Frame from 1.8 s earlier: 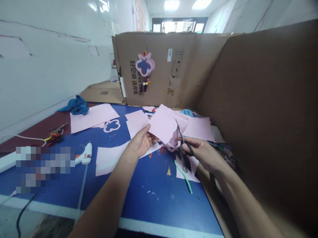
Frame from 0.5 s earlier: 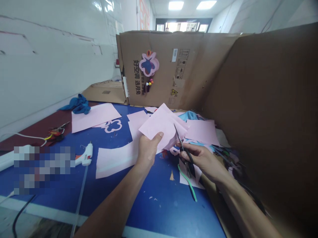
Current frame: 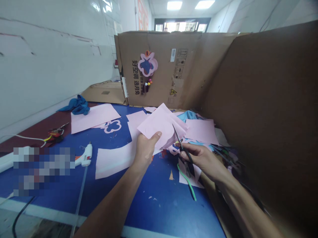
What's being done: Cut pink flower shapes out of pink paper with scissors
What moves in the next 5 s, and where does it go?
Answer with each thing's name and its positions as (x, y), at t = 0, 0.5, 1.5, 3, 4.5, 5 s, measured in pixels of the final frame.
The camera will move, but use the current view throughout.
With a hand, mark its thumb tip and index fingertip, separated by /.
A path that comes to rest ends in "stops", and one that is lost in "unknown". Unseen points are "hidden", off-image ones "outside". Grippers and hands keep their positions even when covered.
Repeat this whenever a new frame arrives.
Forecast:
right hand: (179, 153)/(173, 145) (179, 153)/(174, 145) (180, 154)/(174, 145) (180, 154)/(174, 145) (181, 153)/(182, 147) (181, 153)/(179, 143)

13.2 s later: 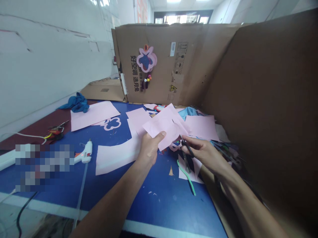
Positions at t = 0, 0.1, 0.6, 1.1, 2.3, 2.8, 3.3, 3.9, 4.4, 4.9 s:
right hand: (181, 147)/(178, 136) (181, 147)/(178, 136) (181, 147)/(179, 136) (181, 147)/(178, 136) (182, 146)/(179, 135) (181, 147)/(178, 135) (180, 146)/(177, 135) (180, 146)/(176, 136) (179, 146)/(176, 135) (179, 147)/(173, 141)

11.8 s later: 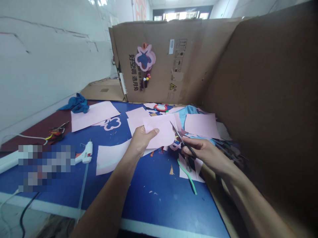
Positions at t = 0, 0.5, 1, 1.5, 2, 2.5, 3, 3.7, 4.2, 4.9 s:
left hand: (162, 130)/(159, 125) (162, 130)/(159, 125) (160, 130)/(158, 126) (160, 131)/(159, 128) (160, 131)/(160, 127) (160, 132)/(160, 128) (160, 132)/(159, 129) (160, 133)/(160, 130) stops
right hand: (181, 149)/(174, 141) (181, 149)/(174, 140) (182, 150)/(175, 143) (182, 150)/(175, 142) (182, 151)/(175, 144) (183, 151)/(176, 142) (184, 152)/(176, 145) (184, 152)/(176, 147) stops

